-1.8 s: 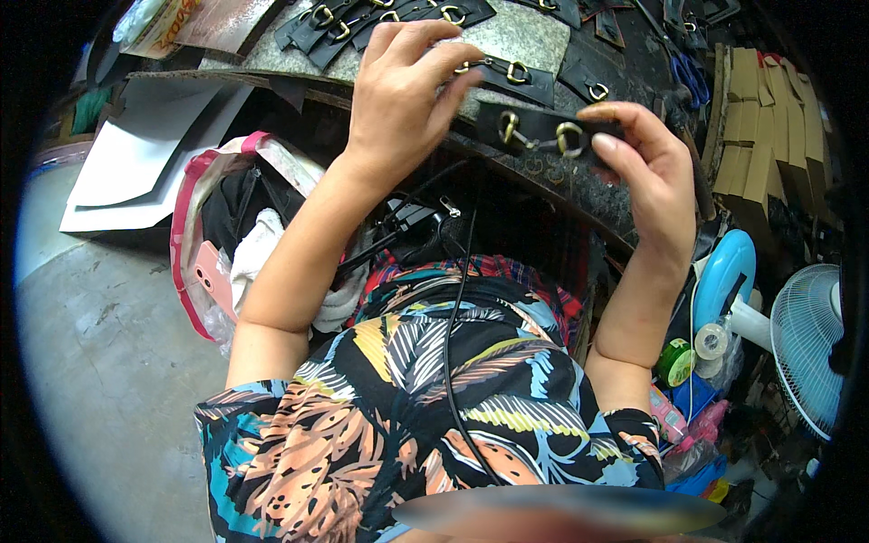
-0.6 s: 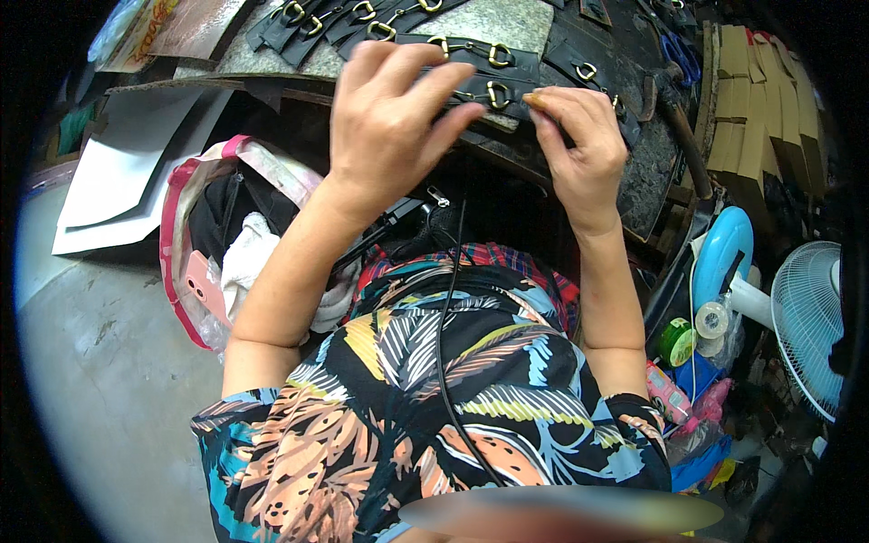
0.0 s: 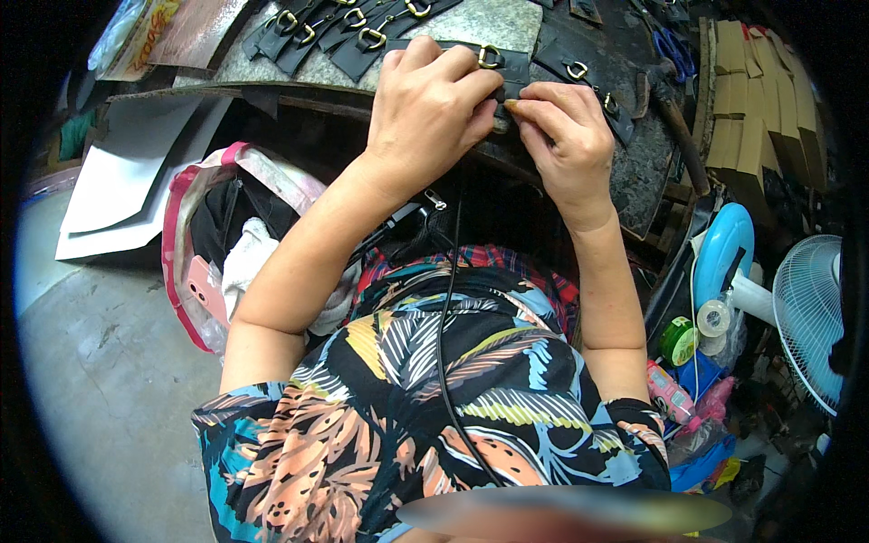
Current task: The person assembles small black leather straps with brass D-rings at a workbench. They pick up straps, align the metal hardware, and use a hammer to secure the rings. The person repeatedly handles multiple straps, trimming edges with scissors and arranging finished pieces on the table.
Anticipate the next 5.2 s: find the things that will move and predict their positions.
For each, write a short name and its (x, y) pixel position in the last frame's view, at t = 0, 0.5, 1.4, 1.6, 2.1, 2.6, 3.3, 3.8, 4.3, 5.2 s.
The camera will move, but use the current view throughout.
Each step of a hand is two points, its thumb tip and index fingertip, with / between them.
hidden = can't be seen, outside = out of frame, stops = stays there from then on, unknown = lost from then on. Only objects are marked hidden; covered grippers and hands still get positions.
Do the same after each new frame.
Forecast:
black leather strap with brass D-rings: (497, 106) (459, 92) (440, 86) (437, 89) (440, 88) (435, 90) (439, 92) (439, 89) (439, 88) (431, 91)
left hand: (489, 103)/(492, 81) (383, 82)/(392, 62) (408, 95)/(412, 75) (420, 96)/(421, 74) (395, 89)/(392, 80) (405, 84)/(403, 80) (397, 85)/(395, 69) (397, 88)/(398, 67) (410, 82)/(414, 69) (399, 84)/(392, 71)
right hand: (523, 117)/(518, 103) (517, 110)/(514, 96) (442, 105)/(442, 90) (439, 102)/(443, 91) (441, 96)/(439, 69) (438, 85)/(426, 59) (452, 83)/(439, 62) (433, 98)/(435, 73) (442, 86)/(431, 70) (435, 101)/(442, 84)

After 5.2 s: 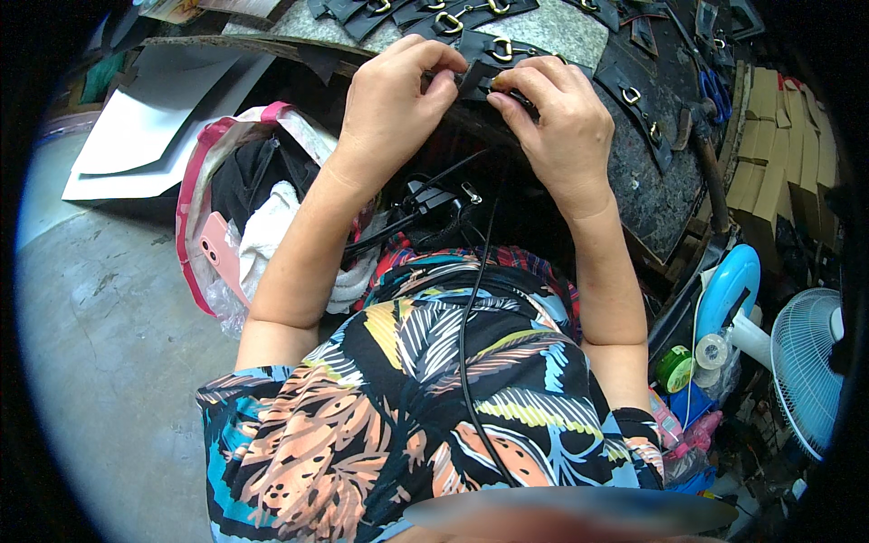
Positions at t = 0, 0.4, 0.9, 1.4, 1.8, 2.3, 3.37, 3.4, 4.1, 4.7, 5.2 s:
black leather strap with brass D-rings: (492, 87) (492, 86) (482, 81) (524, 100) (526, 100) (544, 103) (520, 95) (521, 91) (526, 91) (543, 90) (544, 90)
hammer with wooden handle: (706, 157) (706, 157) (706, 157) (706, 157) (706, 157) (706, 157) (706, 157) (706, 157) (706, 157) (671, 152) (647, 146)
left hand: (462, 73)/(455, 59) (471, 79)/(462, 82) (460, 82)/(450, 83) (450, 96)/(467, 82) (471, 85)/(476, 67) (538, 119)/(543, 88) (465, 100)/(468, 83) (466, 99)/(468, 82) (500, 101)/(506, 76) (535, 95)/(530, 86) (532, 94)/(520, 89)
right hand: (493, 97)/(503, 82) (495, 96)/(503, 88) (492, 96)/(492, 87) (550, 108)/(560, 94) (586, 130)/(598, 115) (566, 117)/(578, 96) (572, 128)/(571, 110) (572, 126)/(571, 109) (703, 166)/(719, 155) (675, 182)/(687, 150) (640, 173)/(657, 143)

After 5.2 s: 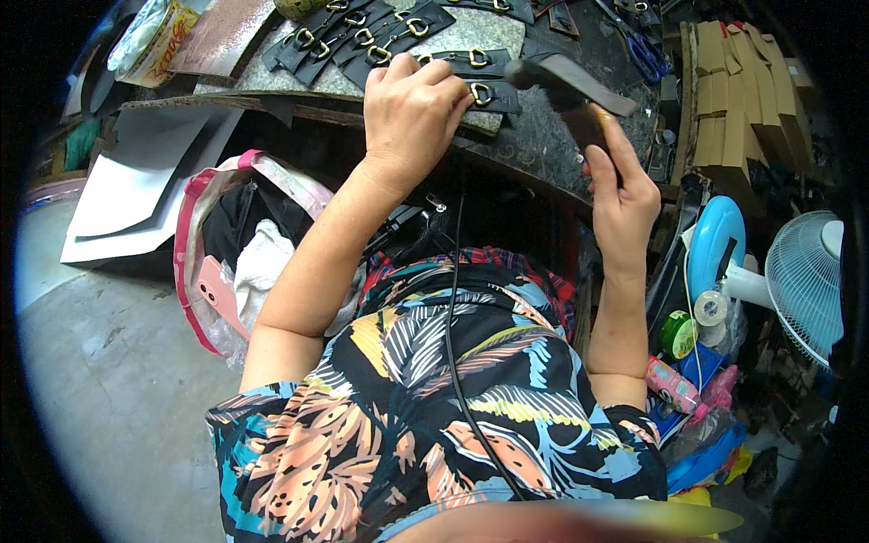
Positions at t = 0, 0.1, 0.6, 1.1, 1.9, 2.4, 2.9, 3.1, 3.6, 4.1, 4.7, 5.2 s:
black leather strap with brass D-rings: (478, 95) (478, 94) (478, 96) (457, 99) (457, 99) (452, 97) (433, 102) (433, 102) (433, 102) (458, 94) (461, 91) (467, 101)
hammer with wooden handle: (581, 119) (576, 119) (557, 87) (562, 77) (454, 66) (465, 72) (447, 96) (465, 95) (466, 105) (645, 110) (645, 117) (645, 117)
left hand: (469, 101)/(457, 99) (468, 101)/(457, 99) (469, 102)/(460, 97) (388, 86)/(391, 69) (349, 62)/(355, 48) (402, 119)/(395, 97) (353, 104)/(342, 94) (344, 101)/(335, 90) (372, 92)/(366, 72) (429, 102)/(424, 76) (446, 95)/(429, 80) (429, 116)/(420, 86)
right hand: (581, 146)/(591, 114) (581, 146)/(592, 115) (567, 108)/(574, 79) (574, 102)/(579, 70) (475, 82)/(472, 50) (489, 83)/(484, 53) (476, 112)/(470, 73) (479, 118)/(475, 75) (496, 124)/(491, 88) (642, 123)/(652, 102) (483, 108)/(497, 85) (518, 106)/(525, 82)

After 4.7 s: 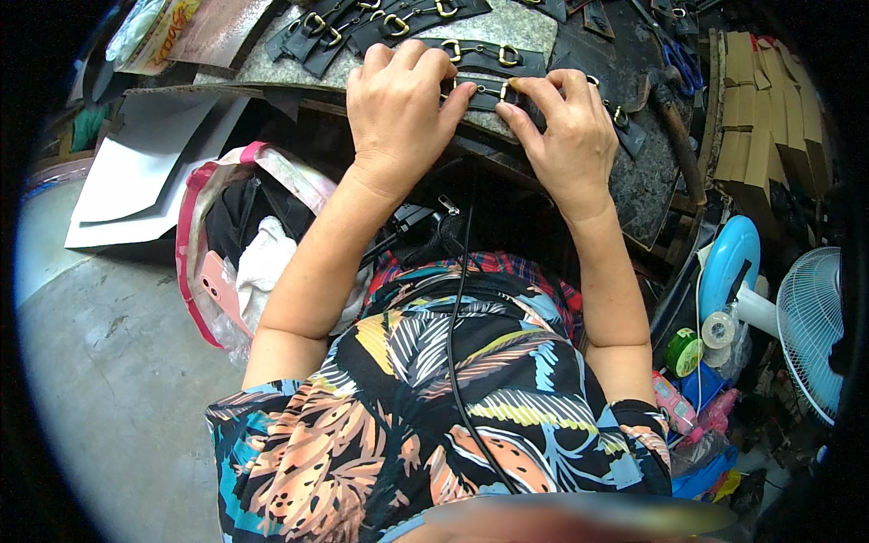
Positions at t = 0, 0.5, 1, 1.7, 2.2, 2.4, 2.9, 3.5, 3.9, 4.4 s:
black leather strap with brass D-rings: (483, 91) (490, 104) (520, 104) (495, 101) stops
black leather strap with brass D-rings: (481, 53) (481, 53) (481, 53) (489, 56) (527, 42) (490, 62) stops
left hand: (466, 92)/(449, 75) (447, 116)/(438, 82) (487, 122)/(496, 104) (437, 53)/(440, 21) (481, 53)/(488, 31) (439, 62)/(438, 39) (412, 85)/(410, 67) (422, 101)/(417, 82) (432, 116)/(421, 87) (431, 121)/(423, 94)
right hand: (505, 108)/(523, 84) (544, 111)/(553, 84) (522, 121)/(524, 99) (541, 63)/(545, 49) (552, 49)/(542, 34) (548, 52)/(546, 40) (588, 71)/(588, 56) (581, 75)/(581, 64) stops

